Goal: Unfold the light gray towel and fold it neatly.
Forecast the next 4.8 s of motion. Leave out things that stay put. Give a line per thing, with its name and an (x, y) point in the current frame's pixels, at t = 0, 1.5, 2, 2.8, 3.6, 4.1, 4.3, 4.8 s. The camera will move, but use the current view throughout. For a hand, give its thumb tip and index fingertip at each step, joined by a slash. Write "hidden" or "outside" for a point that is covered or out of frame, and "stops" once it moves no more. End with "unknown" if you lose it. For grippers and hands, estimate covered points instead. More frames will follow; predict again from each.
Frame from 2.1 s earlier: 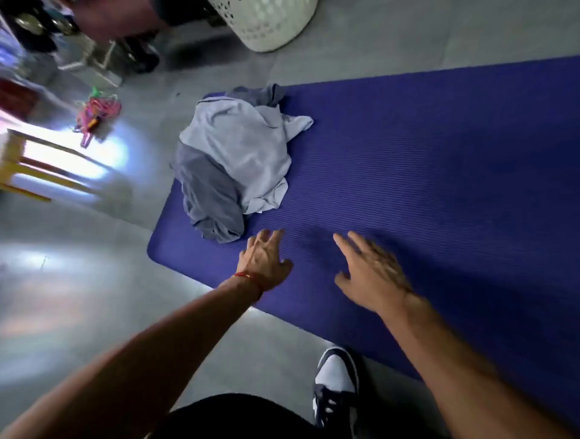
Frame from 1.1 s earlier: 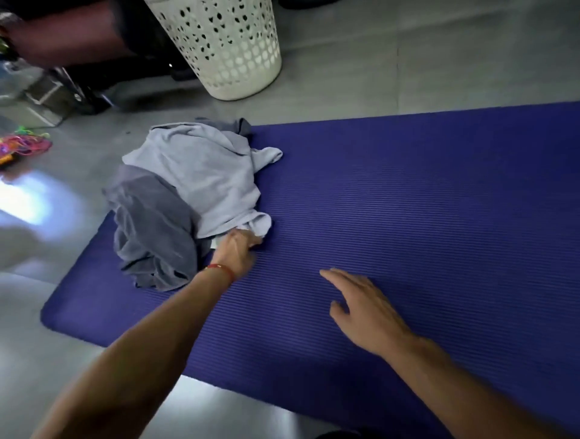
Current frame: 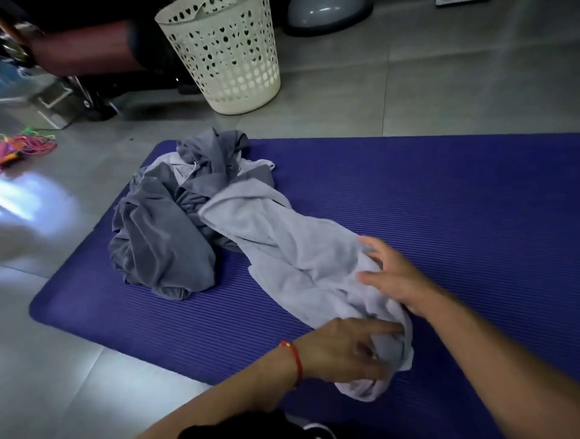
light gray towel: (308, 267) (398, 324) (412, 333) (416, 287) (468, 286) (547, 289) outside outside
left hand: (384, 367)/(406, 338) (355, 271)/(346, 265) (358, 292)/(364, 267) (353, 193)/(356, 190) (433, 176)/(434, 169) outside/(564, 139) outside outside
right hand: (353, 272)/(349, 242) (417, 257)/(411, 257) (499, 285)/(467, 265) outside outside outside outside outside

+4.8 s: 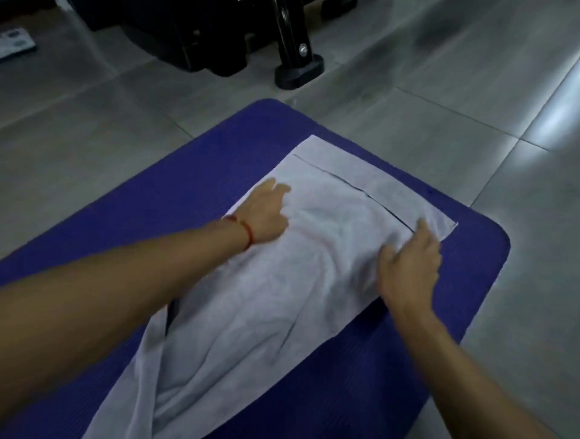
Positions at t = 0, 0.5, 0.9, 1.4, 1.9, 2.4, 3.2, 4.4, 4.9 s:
light gray towel: (281, 285) (242, 315) (214, 330) (177, 370) outside outside (172, 392) (163, 399) (191, 378)
left hand: (281, 219)/(281, 188) outside outside outside outside outside outside outside outside
right hand: (390, 246)/(420, 224) outside outside (11, 399)/(23, 393) outside outside outside outside (309, 372)/(313, 353)

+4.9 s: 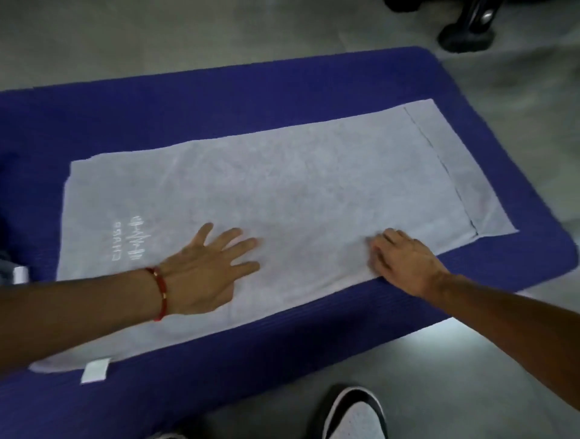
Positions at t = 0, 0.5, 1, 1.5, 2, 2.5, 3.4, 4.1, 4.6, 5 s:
light gray towel: (285, 217) (333, 214) (312, 206) (312, 206) (312, 206) (312, 206) (326, 198) (333, 210) (338, 204) (340, 212)
left hand: (224, 287)/(251, 266) (327, 209)/(329, 186) (301, 151)/(294, 129) (301, 153)/(295, 127) (285, 160)/(285, 134) (95, 190)/(95, 170) (107, 141)/(120, 136) (413, 67)/(411, 69) (426, 94)/(417, 91) (438, 87)/(436, 94)
right hand: (374, 254)/(377, 248) (499, 229)/(512, 233) (402, 152)/(410, 138) (382, 119)/(403, 108) (282, 243)/(302, 220) (85, 353)/(81, 309) (261, 213)/(258, 212) (522, 220)/(521, 218) (499, 223)/(517, 216) (499, 219)/(513, 216)

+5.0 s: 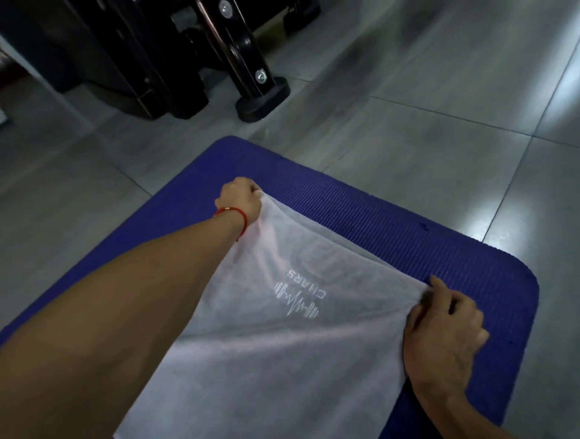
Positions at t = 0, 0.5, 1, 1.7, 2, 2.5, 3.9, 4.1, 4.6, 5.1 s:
light gray towel: (276, 344) (261, 354) (219, 395) hidden hidden hidden outside outside outside outside
left hand: (253, 188)/(258, 193) (193, 211)/(205, 212) outside unknown
right hand: (422, 298)/(435, 279) (430, 306)/(432, 295) (404, 257)/(406, 267) unknown

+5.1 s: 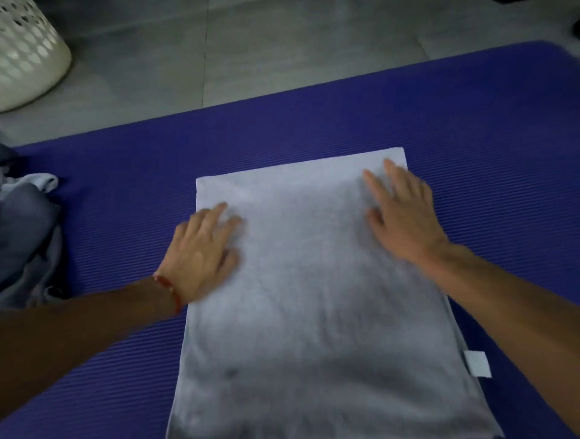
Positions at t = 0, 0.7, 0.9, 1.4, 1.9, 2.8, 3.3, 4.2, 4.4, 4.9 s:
light gray towel: (317, 299) (317, 299) (302, 291) (303, 285) (307, 289) (310, 296) (306, 302) (299, 266) (307, 347) (312, 328)
left hand: (233, 251)/(236, 219) (217, 432)/(222, 426) (206, 402)/(208, 396) outside/(242, 408) outside/(242, 428) (201, 342)/(196, 331) outside/(206, 430) (156, 302)/(165, 304) (157, 395)/(171, 388) (176, 294)/(175, 295)
right hand: (371, 211)/(370, 172) outside/(371, 412) (389, 412)/(397, 407) (355, 415)/(346, 388) (388, 438)/(374, 428) (441, 321)/(436, 301) outside/(462, 397) (459, 273)/(454, 282) (475, 379)/(474, 373) (424, 258)/(435, 276)

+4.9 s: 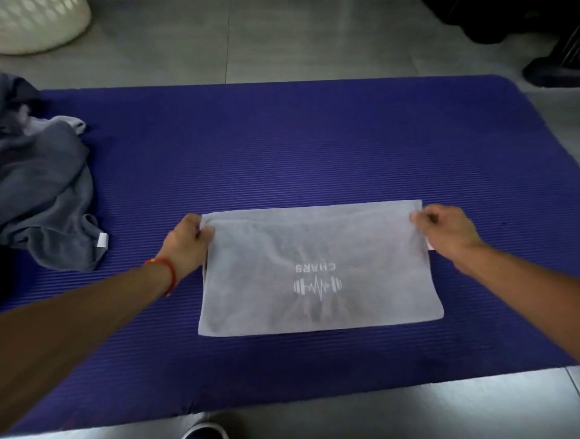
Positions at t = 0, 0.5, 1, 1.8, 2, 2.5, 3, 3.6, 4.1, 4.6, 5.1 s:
light gray towel: (317, 267) (316, 266) (315, 264) (262, 269) (256, 269) (259, 267) (259, 265) (320, 244) (376, 166) (533, 31) (501, 65)
left hand: (211, 227)/(208, 230) (210, 221)/(204, 215) (281, 319)/(293, 286) (236, 233)/(247, 232) (216, 240)/(217, 231) (218, 230)/(212, 189) (224, 238)/(228, 223) (284, 247)/(273, 246) (334, 152)/(329, 139) outside (467, 63)/(464, 53)
right hand: (410, 214)/(416, 229) (406, 219)/(418, 229) (394, 245)/(414, 248) (269, 246)/(258, 239) (295, 298)/(272, 271) (295, 250)/(284, 223) (307, 279)/(319, 278) (361, 255)/(370, 258) (431, 181)/(444, 173) outside/(578, 33) (548, 50)/(544, 64)

